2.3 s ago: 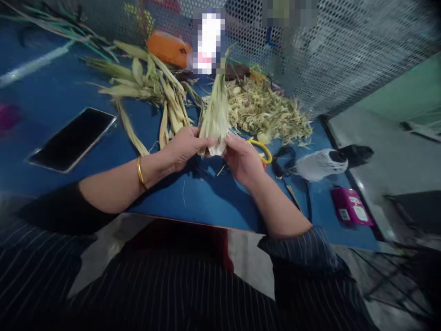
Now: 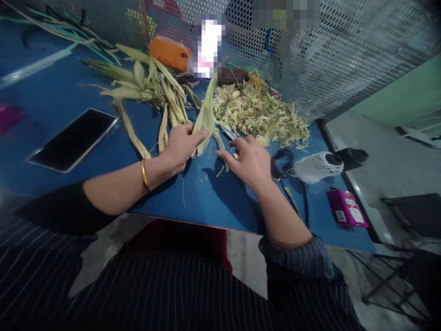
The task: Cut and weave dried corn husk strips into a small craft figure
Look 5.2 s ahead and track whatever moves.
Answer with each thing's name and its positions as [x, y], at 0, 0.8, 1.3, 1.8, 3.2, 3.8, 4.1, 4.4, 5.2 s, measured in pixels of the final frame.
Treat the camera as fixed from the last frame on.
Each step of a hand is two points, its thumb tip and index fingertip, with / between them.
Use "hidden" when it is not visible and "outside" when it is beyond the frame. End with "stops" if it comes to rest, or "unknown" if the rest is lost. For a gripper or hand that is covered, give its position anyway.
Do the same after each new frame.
pale green corn husk: [205, 120] [225, 129] [222, 129] [222, 129] [200, 123] [216, 128] [220, 131] [224, 134] [222, 128]
narrow corn husk strip: [219, 140] hidden hidden hidden [218, 156] stops
narrow corn husk strip: hidden hidden hidden hidden [375, 128] hidden hidden hidden [224, 152]
left hand: [210, 133]/[208, 135] [222, 145]/[217, 147] [227, 143]/[224, 147] [225, 146]/[223, 150] [205, 137]/[200, 138] [220, 142]/[208, 144] [225, 138]/[214, 146] [224, 140]/[215, 148] [219, 134]/[211, 146]
right hand: [219, 150]/[229, 150] [219, 143]/[224, 149] [221, 143]/[222, 150] [221, 145]/[223, 152] [410, 110]/[425, 94] [216, 145]/[222, 154] [213, 147]/[218, 161] [211, 150]/[214, 160] [238, 145]/[231, 149]

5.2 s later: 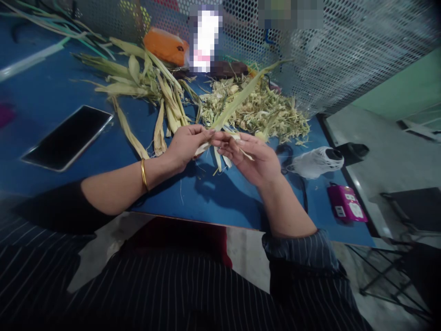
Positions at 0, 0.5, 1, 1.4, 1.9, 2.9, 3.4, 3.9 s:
pale green corn husk: [219, 123] [207, 126] [196, 111] [201, 110] [208, 114] [229, 136] stops
narrow corn husk strip: [238, 142] [309, 93] [420, 141] [238, 141] [264, 128] stops
left hand: [217, 130]/[209, 142] [205, 127]/[198, 136] [198, 119]/[192, 129] [203, 117]/[199, 129] [210, 124]/[206, 133] [221, 140]/[210, 156] [221, 141]/[218, 148] [225, 146]/[221, 149]
right hand: [236, 140]/[229, 144] [350, 107]/[335, 130] [349, 124]/[343, 140] [234, 147]/[237, 155] [277, 119]/[268, 125] [229, 138]/[233, 146] [218, 141]/[225, 150] [221, 142]/[225, 150]

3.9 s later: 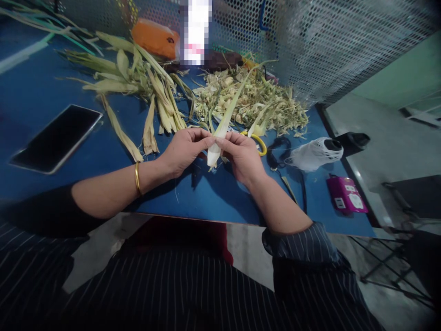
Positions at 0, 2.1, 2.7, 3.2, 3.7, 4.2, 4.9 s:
pale green corn husk: [221, 131] [194, 114] [210, 130] [194, 122] [199, 124] [200, 126] [203, 119]
narrow corn husk strip: hidden [440, 99] [215, 144] hidden hidden hidden hidden
left hand: [219, 141]/[215, 144] [197, 121]/[194, 125] [211, 144]/[210, 144] [201, 117]/[201, 128] [207, 107]/[204, 120] [203, 104]/[201, 116] [202, 107]/[198, 140]
right hand: [214, 137]/[219, 145] [401, 94]/[395, 97] [210, 133]/[217, 143] [197, 133]/[203, 139] [213, 136]/[216, 143] [212, 141]/[217, 146] [223, 132]/[223, 143]

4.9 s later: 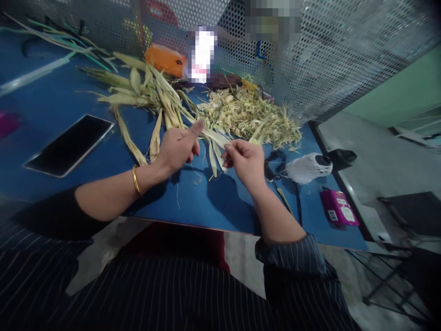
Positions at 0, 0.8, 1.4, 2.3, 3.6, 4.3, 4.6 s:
pale green corn husk: [207, 133] [205, 137] [203, 119] [215, 153] [196, 112] [215, 146] [218, 150]
narrow corn husk strip: [212, 160] [212, 160] [212, 160] [212, 160] [224, 134] [219, 155] hidden
narrow corn husk strip: [219, 156] [219, 155] [216, 148] [220, 153] hidden hidden hidden
left hand: [207, 124]/[201, 152] [207, 135]/[206, 147] [203, 118]/[202, 133] [223, 153]/[215, 169] [200, 114]/[200, 129] [215, 147]/[209, 163] [219, 152]/[216, 167]
right hand: [224, 145]/[223, 155] [223, 168]/[231, 171] [241, 143]/[237, 149] [221, 154]/[224, 158] [244, 146]/[241, 148] [224, 148]/[224, 152] [223, 148]/[227, 137]

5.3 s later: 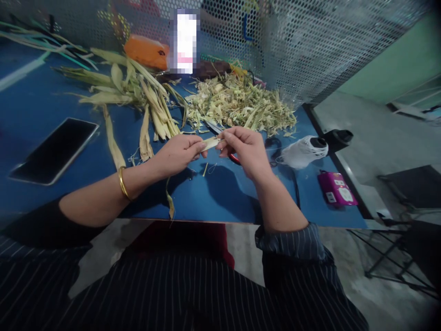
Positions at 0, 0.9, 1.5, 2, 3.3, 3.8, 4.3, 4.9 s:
pale green corn husk: [209, 143] [189, 115] [197, 116] [204, 117] [202, 118] [203, 114] [183, 123] [190, 128]
red and yellow scissors: [232, 150] [232, 132] [231, 145] [233, 146] [231, 146] [233, 141] [223, 147] [231, 156]
left hand: [208, 144]/[204, 158] [191, 116]/[194, 129] [200, 111]/[203, 122] [209, 112]/[210, 121] [204, 118]/[209, 124] [205, 109]/[209, 119] [201, 88]/[198, 98] [190, 85]/[191, 96]
right hand: [225, 133]/[222, 139] [229, 144]/[225, 124] [219, 148]/[221, 135] [220, 144]/[219, 138] [217, 146]/[221, 148] [222, 137]/[223, 139] [223, 147]/[228, 145] [182, 130]/[188, 139]

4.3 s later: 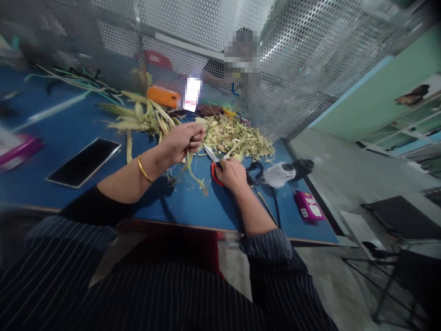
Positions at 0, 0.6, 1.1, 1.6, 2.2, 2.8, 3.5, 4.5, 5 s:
pale green corn husk: [190, 147] [194, 151] [196, 155] [195, 150] [213, 158] [207, 152] [214, 160] [183, 169] [182, 172]
left hand: [204, 127]/[202, 133] [197, 125]/[197, 131] [185, 126]/[183, 130] unknown
right hand: [218, 167]/[222, 166] [189, 152]/[192, 159] [202, 157]/[198, 165] [215, 155]/[213, 161] [217, 158]/[217, 163] [243, 147]/[241, 147] [217, 156]/[220, 159] [266, 185]/[263, 183] [258, 170]/[255, 170]

